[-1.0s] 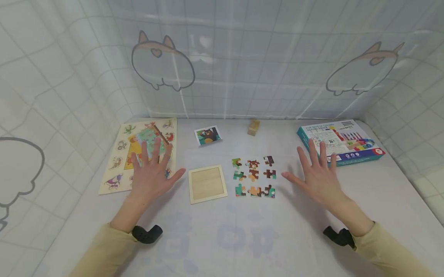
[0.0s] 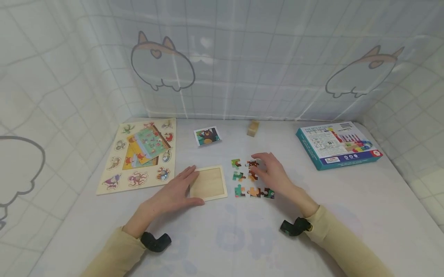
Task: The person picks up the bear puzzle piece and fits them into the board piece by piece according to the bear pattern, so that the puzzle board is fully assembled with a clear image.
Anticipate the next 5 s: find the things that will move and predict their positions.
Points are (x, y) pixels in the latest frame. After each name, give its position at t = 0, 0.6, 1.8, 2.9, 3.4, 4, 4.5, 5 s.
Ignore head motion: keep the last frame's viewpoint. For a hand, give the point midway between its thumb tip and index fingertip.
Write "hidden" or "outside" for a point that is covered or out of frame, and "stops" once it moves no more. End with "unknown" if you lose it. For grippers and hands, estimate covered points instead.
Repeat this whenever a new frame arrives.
lime green corner puzzle piece: (236, 163) (236, 163) (237, 163) (220, 167) (208, 169) (204, 171) stops
right hand: (246, 163) (232, 161) (234, 164) (217, 167) (205, 169) (200, 171) stops

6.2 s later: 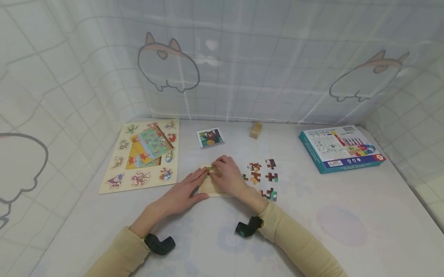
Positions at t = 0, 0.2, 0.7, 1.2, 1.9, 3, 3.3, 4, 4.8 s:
right hand: (204, 170) (205, 171) (229, 164) (254, 163) (253, 166) stops

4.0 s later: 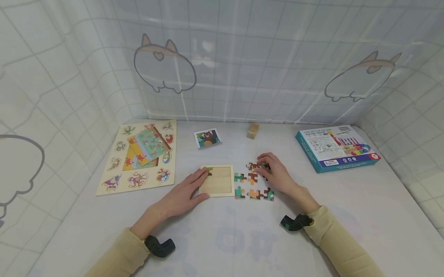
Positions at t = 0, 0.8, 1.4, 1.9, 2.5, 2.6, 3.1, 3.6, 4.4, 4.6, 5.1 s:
bear face puzzle piece: (253, 166) (250, 165) (247, 166) (244, 168) (222, 168) (219, 167) stops
right hand: (251, 168) (249, 167) (245, 169) (243, 170) (219, 169) (217, 169) stops

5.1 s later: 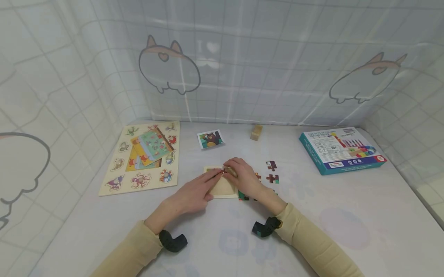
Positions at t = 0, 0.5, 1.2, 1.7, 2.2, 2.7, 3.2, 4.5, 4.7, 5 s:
right hand: (217, 171) (217, 171) (218, 171) (245, 167) (265, 165) (269, 165) stops

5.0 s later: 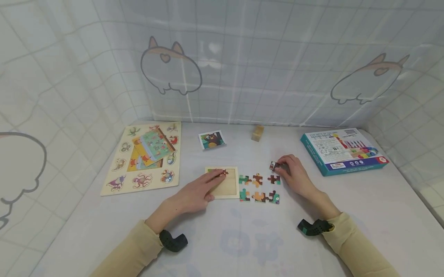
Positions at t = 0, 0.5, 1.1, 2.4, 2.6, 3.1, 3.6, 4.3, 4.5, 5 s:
dark brown corner puzzle piece: (275, 165) (273, 162) (258, 162) (232, 166) (231, 166) (230, 171) stops
right hand: (272, 167) (272, 164) (255, 162) (228, 166) (227, 168) (226, 172) stops

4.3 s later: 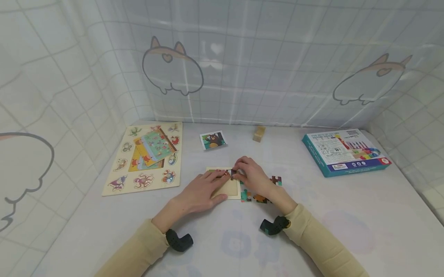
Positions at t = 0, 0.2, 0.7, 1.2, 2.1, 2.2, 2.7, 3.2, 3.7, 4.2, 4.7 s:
right hand: (227, 175) (227, 176) (227, 175) (227, 174) (244, 171) (245, 173) (242, 182) (243, 181) stops

